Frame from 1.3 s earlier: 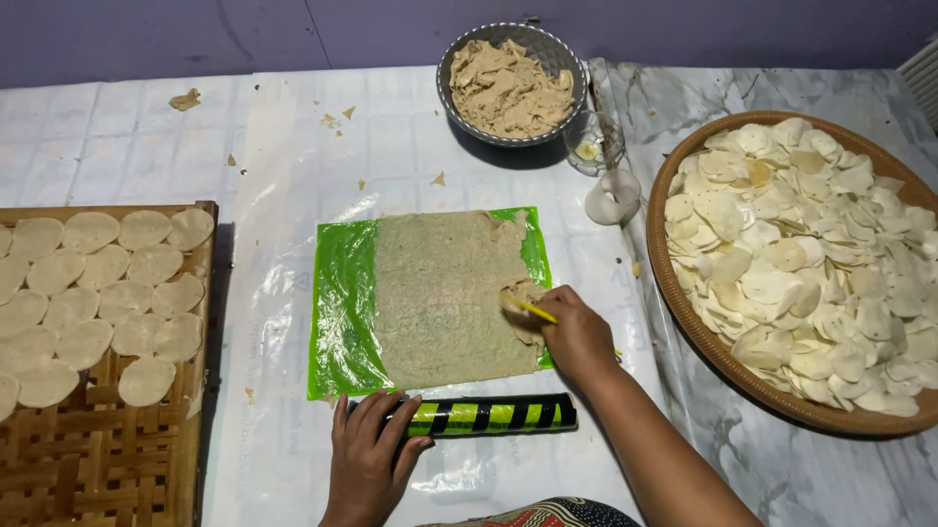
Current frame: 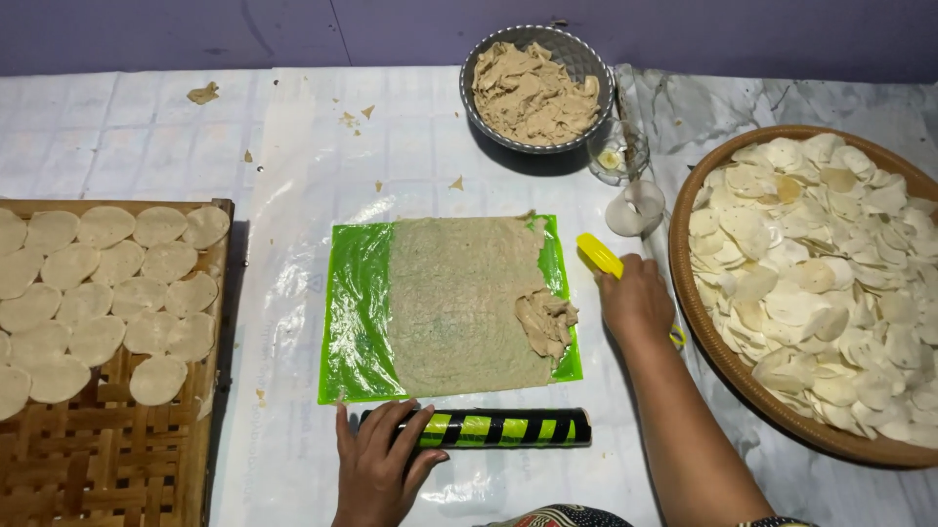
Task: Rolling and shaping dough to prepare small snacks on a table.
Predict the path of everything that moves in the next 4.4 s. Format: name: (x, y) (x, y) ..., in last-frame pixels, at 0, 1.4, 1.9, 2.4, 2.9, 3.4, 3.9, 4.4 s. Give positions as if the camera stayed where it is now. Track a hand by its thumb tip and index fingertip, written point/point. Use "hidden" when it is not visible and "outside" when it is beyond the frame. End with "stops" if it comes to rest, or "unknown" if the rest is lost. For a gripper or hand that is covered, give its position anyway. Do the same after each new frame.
green and black striped rolling pin: (473, 427) (511, 336) (514, 326) (516, 324) (520, 357) (525, 383) (517, 297) (522, 284)
yellow plastic spatula: (621, 275) (631, 315) stops
left hand: (447, 455)/(428, 408) (486, 344)/(478, 301) (480, 318)/(470, 280) (487, 313)/(472, 277) (490, 329)/(475, 288) (456, 394)/(471, 360) (484, 272)/(468, 245) (488, 285)/(476, 249)
right hand: (601, 275)/(625, 264) (581, 308)/(581, 301) (565, 303)/(576, 264) (566, 298)/(572, 262) (560, 324)/(570, 285) (579, 399)/(576, 358) (544, 282)/(563, 251) (549, 301)/(572, 260)

